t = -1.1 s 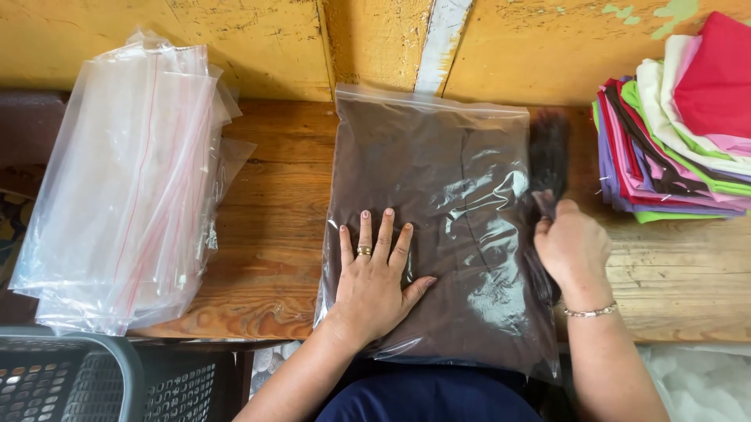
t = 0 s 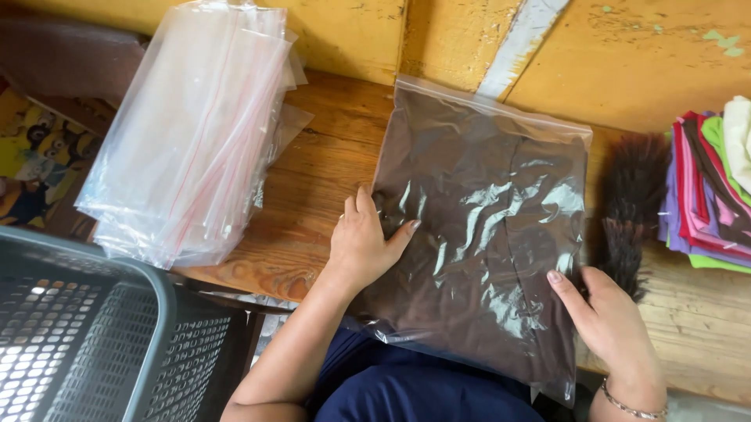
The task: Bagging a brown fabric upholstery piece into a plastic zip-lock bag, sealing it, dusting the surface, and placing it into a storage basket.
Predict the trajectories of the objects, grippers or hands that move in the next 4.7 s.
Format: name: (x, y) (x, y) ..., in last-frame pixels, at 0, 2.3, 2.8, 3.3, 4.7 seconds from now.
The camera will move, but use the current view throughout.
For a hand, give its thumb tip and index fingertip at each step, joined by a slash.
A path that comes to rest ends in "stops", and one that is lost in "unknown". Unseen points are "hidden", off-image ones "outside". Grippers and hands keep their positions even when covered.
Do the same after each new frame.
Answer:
brown fabric in clear zip-lock bag: (475, 234) (419, 250) (165, 321) outside outside
left hand: (416, 224)/(365, 192) (377, 268)/(356, 255) (82, 352)/(26, 334) unknown

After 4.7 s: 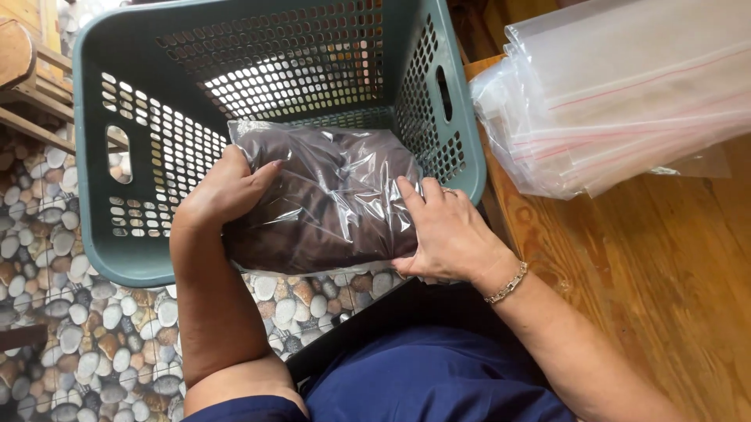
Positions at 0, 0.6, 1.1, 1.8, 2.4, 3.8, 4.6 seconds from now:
brown fabric in clear zip-lock bag: (323, 199) (344, 237) (342, 206) (369, 207) (353, 195) (355, 202) (345, 179)
green plastic storage basket: (276, 129) (276, 129) (276, 129) (276, 129) (293, 173) (270, 167) (276, 174)
left hand: (301, 154)/(263, 165) (324, 198)/(286, 196) (313, 180)/(303, 164) (335, 202)/(325, 200) (331, 214)/(285, 178) (383, 161)/(383, 145) (403, 255)/(413, 223)
right hand: (399, 269)/(400, 181) (451, 261)/(450, 263) (443, 208)/(441, 204) (441, 214)/(434, 210) (428, 242)/(441, 245) (394, 267)/(403, 248) (406, 248)/(409, 231)

